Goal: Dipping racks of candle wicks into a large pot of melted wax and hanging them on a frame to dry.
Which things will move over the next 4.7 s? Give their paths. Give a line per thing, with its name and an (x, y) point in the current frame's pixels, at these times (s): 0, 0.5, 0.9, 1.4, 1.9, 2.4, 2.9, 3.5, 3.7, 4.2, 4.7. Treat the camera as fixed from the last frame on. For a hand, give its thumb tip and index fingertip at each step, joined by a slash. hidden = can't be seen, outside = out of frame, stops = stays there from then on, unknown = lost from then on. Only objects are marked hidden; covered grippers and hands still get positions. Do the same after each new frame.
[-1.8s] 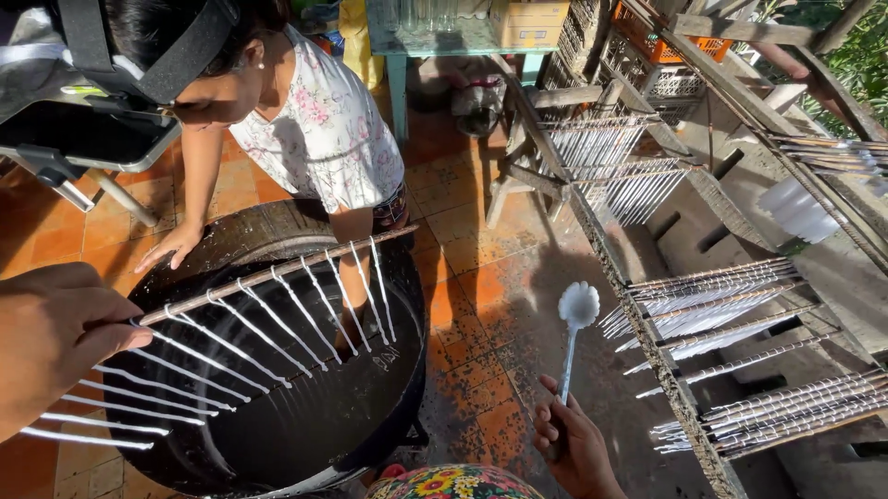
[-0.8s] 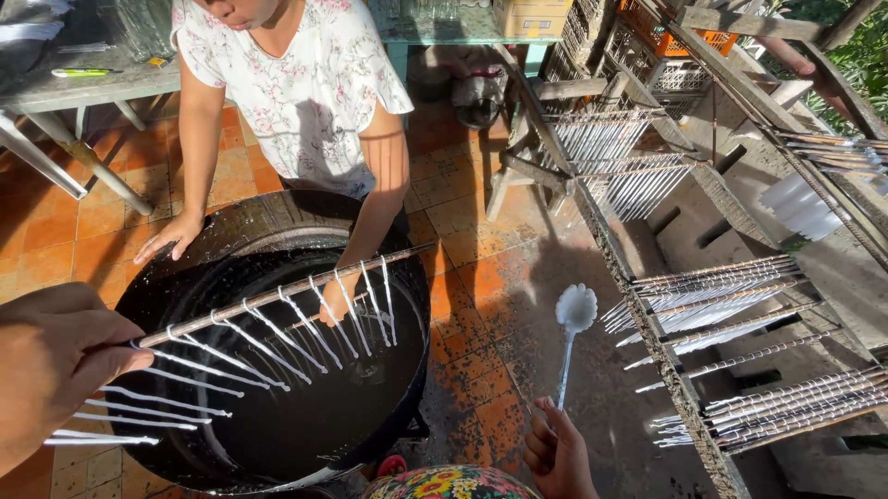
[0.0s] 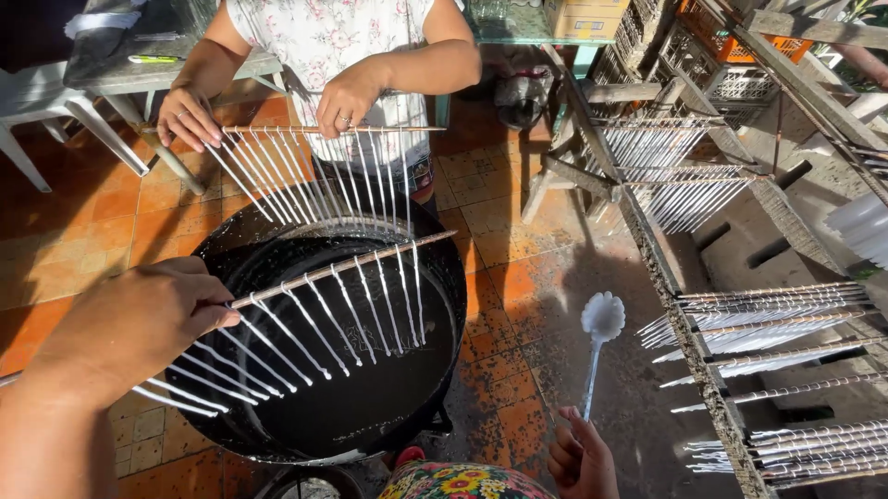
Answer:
wooden stick with hanging white wicks: (264, 301) (319, 321) (350, 357) (363, 361) (364, 363) (342, 364) (307, 343) (284, 328) (280, 326) (285, 317) (299, 304)
wax-coated metal spoon: (595, 351) (621, 361) (626, 387) (667, 453) (675, 461) (650, 379) (633, 336) (639, 339) (638, 343) (636, 346) (633, 350)
left hand: (235, 316)/(220, 315) (301, 333)/(295, 334) (332, 368)/(329, 369) (352, 372)/(348, 374) (353, 373)/(348, 376) (325, 374)/(316, 381) (295, 357)/(281, 367) (259, 346)/(247, 346) (255, 343)/(244, 344) (257, 334)/(248, 335) (274, 315)/(266, 321)
right hand: (573, 406)/(565, 414) (592, 417)/(582, 417) (593, 443)/(582, 440) (606, 497)/outside outside (600, 436)/(594, 432) (598, 393)/(594, 399) (602, 397)/(597, 398) (601, 399)/(597, 401) (601, 404)/(596, 406) (597, 410)/(593, 410)

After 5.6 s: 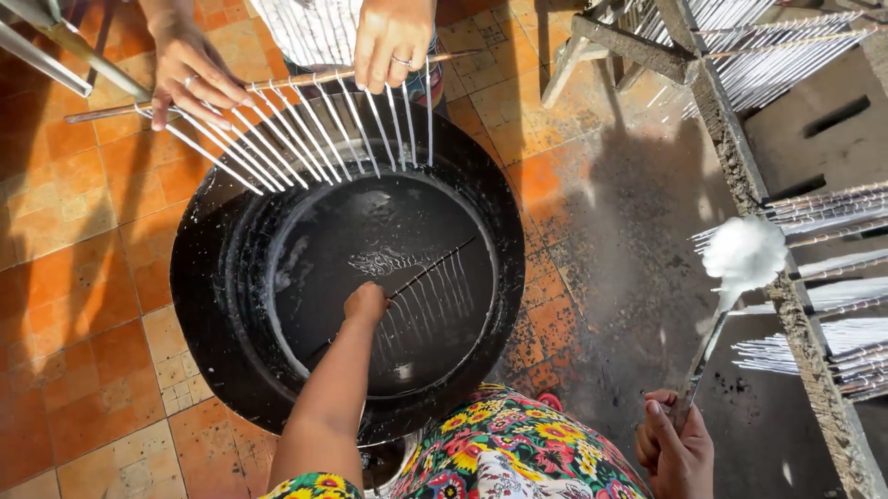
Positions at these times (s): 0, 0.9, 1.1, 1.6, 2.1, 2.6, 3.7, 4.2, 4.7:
wooden stick with hanging white wicks: (400, 292) (407, 298) (409, 304) (391, 319) (362, 324) (347, 341) (365, 313) (388, 312) (403, 329)
wax-coated metal spoon: (723, 308) (610, 303) (607, 273) (619, 178) (596, 109) (656, 69) (671, 83) (608, 192) (560, 221)
left hand: (392, 303)/(386, 305) (400, 315)/(396, 316) (404, 319)/(394, 319) (383, 333)/(378, 328) (347, 345)/(341, 342) (345, 373)/(330, 356) (311, 348)/(309, 336) (356, 342)/(349, 340) (371, 347)/(368, 345)
right hand: (658, 402)/(648, 399) (586, 418)/(585, 386) (573, 381)/(560, 356) (575, 273)/(571, 266) (573, 219)/(550, 216) (582, 195)/(558, 207) (599, 199)/(571, 191) (544, 274)/(530, 297) (518, 288)/(506, 309)

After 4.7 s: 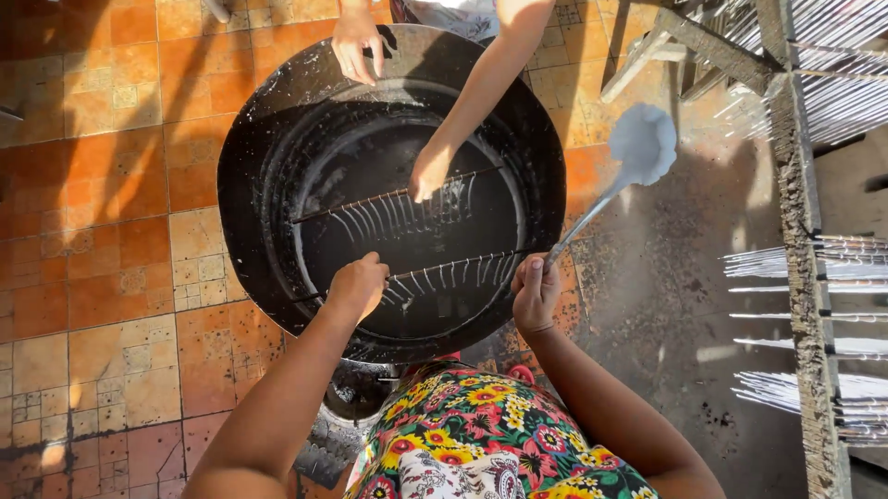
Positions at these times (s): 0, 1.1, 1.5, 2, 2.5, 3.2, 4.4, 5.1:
wooden stick with hanging white wicks: (420, 272) (412, 252) (415, 244) (402, 232) (368, 194) (299, 169) (282, 110) (310, 107)
wax-coated metal spoon: (604, 198) (625, 224) (625, 219) (671, 251) (688, 226) (611, 211) (451, 162) (510, 187)
left hand: (383, 284)/(381, 282) (392, 261)/(392, 264) (391, 253)/(390, 258) (367, 248)/(365, 252) (325, 224)/(320, 221) (254, 207)/(233, 197) (232, 154)/(220, 149) (250, 154)/(236, 149)
right hand: (544, 255)/(527, 274) (545, 271)/(525, 277) (544, 270)/(526, 276) (644, 330)/(608, 326) (757, 300)/(733, 322) (697, 256)/(683, 276) (473, 181)/(469, 174) (536, 182)/(540, 190)

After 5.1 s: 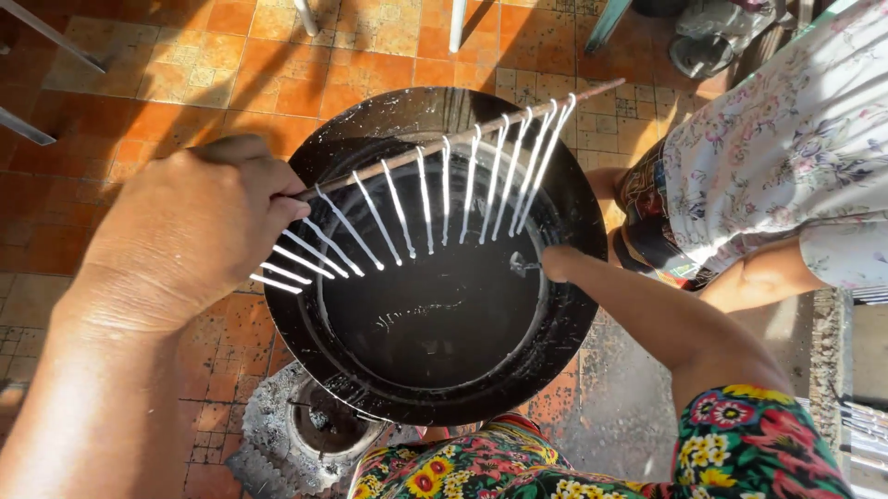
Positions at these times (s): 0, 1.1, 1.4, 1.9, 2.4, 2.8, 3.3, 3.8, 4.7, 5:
wooden stick with hanging white wicks: (368, 175) (366, 195) (361, 200) (359, 187) (369, 211) (356, 210) (338, 241) (364, 235) (432, 226) (434, 242)
wax-coated metal spoon: (530, 265) (519, 297) (436, 295) (524, 276) (449, 337) (406, 296) (451, 348) (503, 376) (541, 449) (682, 425)
left hand: (299, 206)/(287, 196) (314, 217)/(309, 210) (309, 222)/(304, 213) (300, 213)/(296, 199) (317, 232)/(310, 221) (303, 239)/(292, 226) (290, 254)/(270, 250) (300, 257)/(294, 237) (346, 250)/(338, 241) (371, 263)/(358, 244)
right hand: (556, 268)/(558, 276) (551, 296)/(553, 304) (469, 300)/(459, 296) (561, 272)/(552, 277) (476, 331)/(466, 332) (416, 302)/(406, 296) (507, 398)/(503, 386) (558, 435)/(554, 417) outside outside

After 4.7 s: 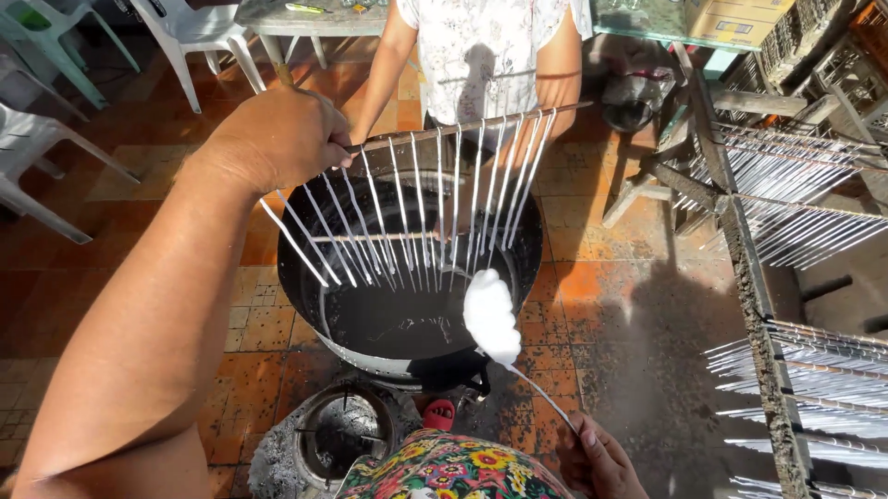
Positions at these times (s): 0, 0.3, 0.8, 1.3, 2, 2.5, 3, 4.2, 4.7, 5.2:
wooden stick with hanging white wicks: (393, 143) (398, 163) (404, 195) (410, 216) (406, 211) (399, 214) (415, 268) (418, 295) (414, 295) (410, 260)
wax-coated metal spoon: (518, 373) (600, 294) (701, 154) (686, 107) (719, 139) (645, 271) (602, 331) (561, 372) (570, 371) (610, 351)
left hand: (343, 155)/(339, 160) (359, 172)/(352, 171) (360, 199)/(357, 204) (358, 220)/(359, 223) (351, 220)/(350, 222) (359, 221)/(355, 224) (385, 275)/(382, 278) (398, 300)/(398, 303) (398, 300)/(394, 303) (385, 265)/(382, 269)
right hand: (583, 427)/(568, 445) (621, 403)/(616, 397) (614, 241)/(641, 237) (583, 210)/(620, 195) (620, 218)/(637, 226) (592, 360)/(600, 361) (572, 421)/(578, 418) (523, 442)/(528, 445) (530, 442)/(536, 445) (578, 437)/(581, 436)

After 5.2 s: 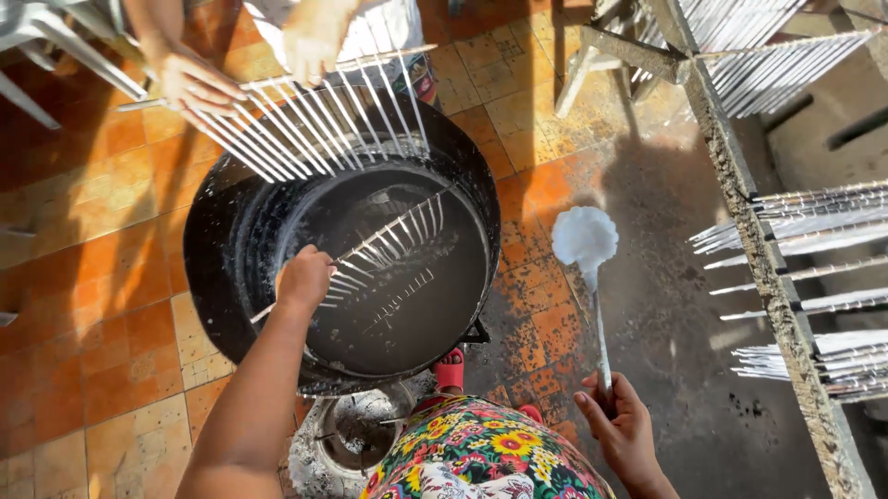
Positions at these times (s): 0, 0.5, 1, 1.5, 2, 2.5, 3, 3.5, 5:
wooden stick with hanging white wicks: (358, 249) (322, 233) (310, 241) (306, 220) (281, 224) (276, 251) (295, 237) (337, 230) (379, 259)
wax-coated metal spoon: (594, 294) (620, 290) (641, 191) (587, 13) outside outside (573, 1) (574, 66) (619, 288)
left hand: (332, 266)/(331, 270) (289, 263)/(278, 266) (264, 275)/(263, 269) (228, 261)/(230, 260) (203, 281)/(197, 261) (110, 312)/(130, 312) (204, 306)/(191, 271) (275, 268)/(278, 261) (362, 271)/(357, 270)
right hand: (581, 394)/(584, 391) (617, 392)/(617, 389) (617, 285)/(605, 260) (564, 96)/(536, 105) (540, 76)/(520, 91) (533, 80)/(524, 91) (534, 96)/(521, 106) (543, 146)/(526, 142) (562, 375)/(558, 364)

